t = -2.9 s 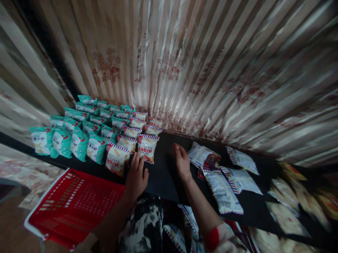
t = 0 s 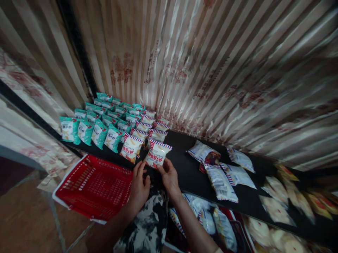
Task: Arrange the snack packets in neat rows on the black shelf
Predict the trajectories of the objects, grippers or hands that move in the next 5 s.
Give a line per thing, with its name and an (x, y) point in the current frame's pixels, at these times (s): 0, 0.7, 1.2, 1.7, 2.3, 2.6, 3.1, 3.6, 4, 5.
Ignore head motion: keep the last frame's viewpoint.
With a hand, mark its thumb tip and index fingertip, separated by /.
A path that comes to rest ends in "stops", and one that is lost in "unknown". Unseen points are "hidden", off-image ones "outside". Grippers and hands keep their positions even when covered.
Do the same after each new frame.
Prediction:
white snack packet with striped edges: (157, 155) (154, 147) stops
white snack packet with striped edges: hidden hidden (176, 219) (179, 221) (189, 220) (194, 216) (172, 187) (157, 168) (151, 158) (148, 158)
left hand: (146, 176)/(145, 163) (146, 167)/(150, 155) (148, 173)/(150, 158) (176, 240)/(180, 223) (178, 228)/(188, 217) (180, 218)/(177, 193) (163, 194)/(162, 180) (148, 178)/(146, 167) (140, 179)/(142, 166) (142, 183)/(147, 169)
right hand: (158, 165)/(160, 158) (155, 157)/(156, 150) (169, 173)/(170, 167) (184, 229)/(179, 214) (200, 228)/(190, 213) (208, 214)/(200, 205) (186, 180)/(183, 171) (156, 178)/(157, 169) (151, 166)/(153, 161) (151, 169)/(158, 158)

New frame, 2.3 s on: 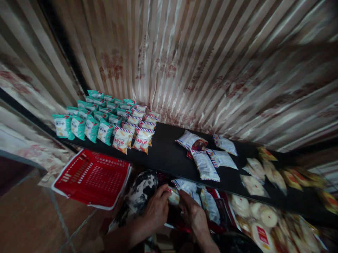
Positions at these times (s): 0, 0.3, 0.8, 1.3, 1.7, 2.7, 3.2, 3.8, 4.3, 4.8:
white snack packet with striped edges: (173, 196) (175, 190) (156, 168) (144, 154) (140, 146) (137, 146) (137, 146) (138, 145) stops
left hand: (164, 203)/(173, 194) (165, 194)/(163, 175) (150, 176)/(150, 165) (137, 164)/(135, 154) (130, 166)/(132, 154) (132, 168)/(136, 156) (133, 168)/(137, 155) (133, 163)/(136, 151) stops
right hand: (185, 203)/(177, 192) (187, 188)/(182, 183) (168, 161)/(168, 155) (144, 162)/(146, 155) (140, 153)/(143, 149) (140, 156)/(147, 146) (144, 154)/(146, 146) (154, 139)/(152, 135) (158, 130)/(157, 128) (157, 121)/(152, 122)

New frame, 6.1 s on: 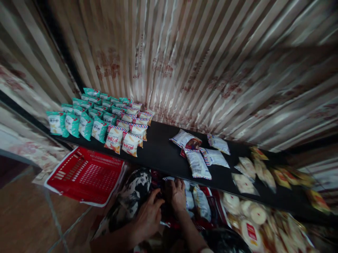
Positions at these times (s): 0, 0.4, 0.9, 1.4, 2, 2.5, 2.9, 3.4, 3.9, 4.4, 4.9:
white snack packet with striped edges: (170, 183) (171, 193) (166, 186) (157, 162) (158, 125) (158, 114) (156, 112) (156, 113) (158, 115) stops
white snack packet with striped edges: (182, 139) (182, 139) (182, 139) (182, 139) (182, 139) (182, 139) (182, 139) (182, 139) (179, 138) (171, 145) (174, 153)
left hand: (156, 211)/(165, 202) (157, 205)/(164, 194) (162, 192)/(161, 176) (157, 177)/(156, 164) (157, 145)/(154, 138) (160, 136)/(158, 128) (158, 132)/(157, 126) (158, 133)/(157, 128) (164, 147)/(165, 140) (159, 148)/(157, 142) (163, 148)/(160, 147)
right hand: (171, 188)/(169, 182) (175, 197)/(173, 191) (184, 179)/(180, 177) (174, 162)/(173, 162) (162, 143)/(164, 141) (162, 127)/(164, 125) (161, 125)/(163, 123) (162, 125)/(165, 122) (172, 143)/(174, 137) (181, 142)/(178, 140) (185, 147)/(179, 146)

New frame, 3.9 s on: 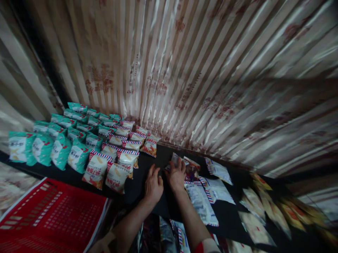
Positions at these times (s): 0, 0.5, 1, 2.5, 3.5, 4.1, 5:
white snack packet with striped edges: (175, 163) (167, 178) (170, 195) (149, 151) stops
white snack packet with striped edges: (201, 202) (201, 202) (201, 202) (201, 202) (195, 194) (176, 205) (157, 182)
left hand: (157, 177)/(159, 168) (152, 182)/(149, 172) (156, 188)/(152, 182) (147, 174)/(146, 159) (149, 184)/(152, 172) (159, 212)/(163, 200) (147, 202)/(150, 182)
right hand: (167, 171)/(169, 163) (178, 177)/(175, 171) (183, 185)/(176, 182) (151, 158)/(152, 153) (189, 198)/(192, 188) (179, 223)/(180, 201) (155, 195)/(157, 187)

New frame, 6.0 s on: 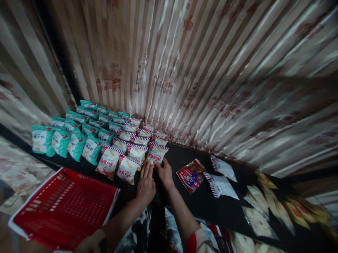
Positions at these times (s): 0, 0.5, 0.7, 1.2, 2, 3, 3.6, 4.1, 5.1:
white snack packet with striped edges: (221, 186) (221, 186) (221, 186) (222, 191) (186, 223) (158, 170) (156, 169) (162, 173) (162, 173)
left hand: (150, 180)/(152, 165) (153, 179)/(154, 165) (154, 180)/(156, 168) (161, 198)/(167, 188) (176, 231)/(174, 208) (148, 196)/(152, 178) (148, 193)/(151, 176) (152, 200)/(156, 187) (149, 201)/(156, 194)
right hand: (156, 162)/(157, 158) (165, 167)/(168, 160) (193, 179)/(196, 171) (218, 202)/(215, 189) (201, 223)/(190, 205) (159, 175)/(160, 169) (157, 174)/(159, 167) (195, 179)/(193, 173) (232, 177)/(230, 169)

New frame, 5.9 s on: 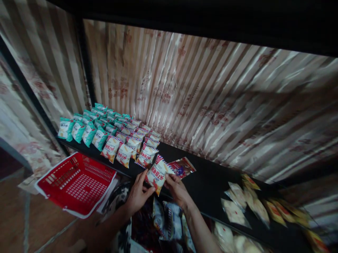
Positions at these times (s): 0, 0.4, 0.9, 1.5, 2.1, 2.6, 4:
white snack packet with striped edges: (158, 174) (151, 168) (148, 160) (144, 159) stops
white snack packet with striped edges: hidden hidden hidden hidden hidden (158, 211) (168, 200)
left hand: (152, 186)/(148, 171) (141, 177)/(141, 168) (136, 178)/(142, 166) (134, 175)/(139, 164) (136, 175)/(141, 164) (140, 188)/(147, 185) (161, 193)/(158, 191)
right hand: (165, 174)/(163, 174) (150, 175)/(152, 170) (147, 167)/(152, 163) (142, 165)/(147, 161) (153, 158)/(151, 156) (167, 201)/(164, 202) (180, 206)/(177, 202)

